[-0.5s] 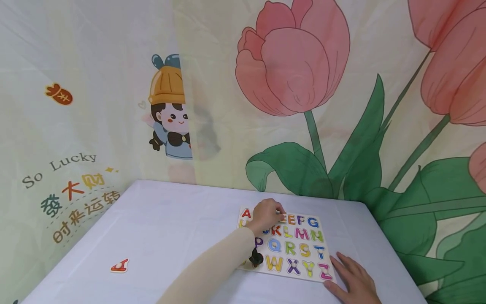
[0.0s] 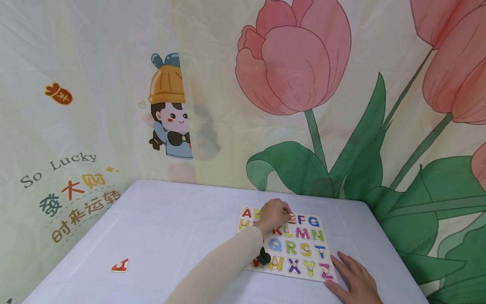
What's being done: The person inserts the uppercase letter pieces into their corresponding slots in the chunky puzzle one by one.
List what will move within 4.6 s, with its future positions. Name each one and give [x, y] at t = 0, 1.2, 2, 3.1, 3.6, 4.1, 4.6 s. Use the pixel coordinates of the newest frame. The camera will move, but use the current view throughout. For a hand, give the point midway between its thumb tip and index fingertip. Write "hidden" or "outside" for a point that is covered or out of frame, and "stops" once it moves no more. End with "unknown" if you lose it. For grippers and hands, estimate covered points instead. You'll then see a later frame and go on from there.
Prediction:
red letter A piece: [120, 266] [120, 266] [120, 266] [120, 266] [122, 264] [162, 246] [179, 245]
left hand: [289, 217] [292, 219] [256, 215] [128, 254] [117, 268] [160, 248] [178, 244]

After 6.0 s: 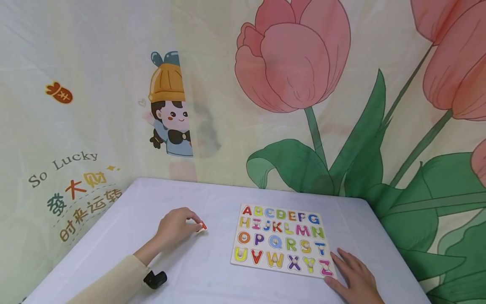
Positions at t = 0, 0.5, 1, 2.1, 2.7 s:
red letter A piece: [202, 227] [233, 212] [246, 210] stops
left hand: [198, 227] [231, 213] [242, 209] [245, 211] [235, 201]

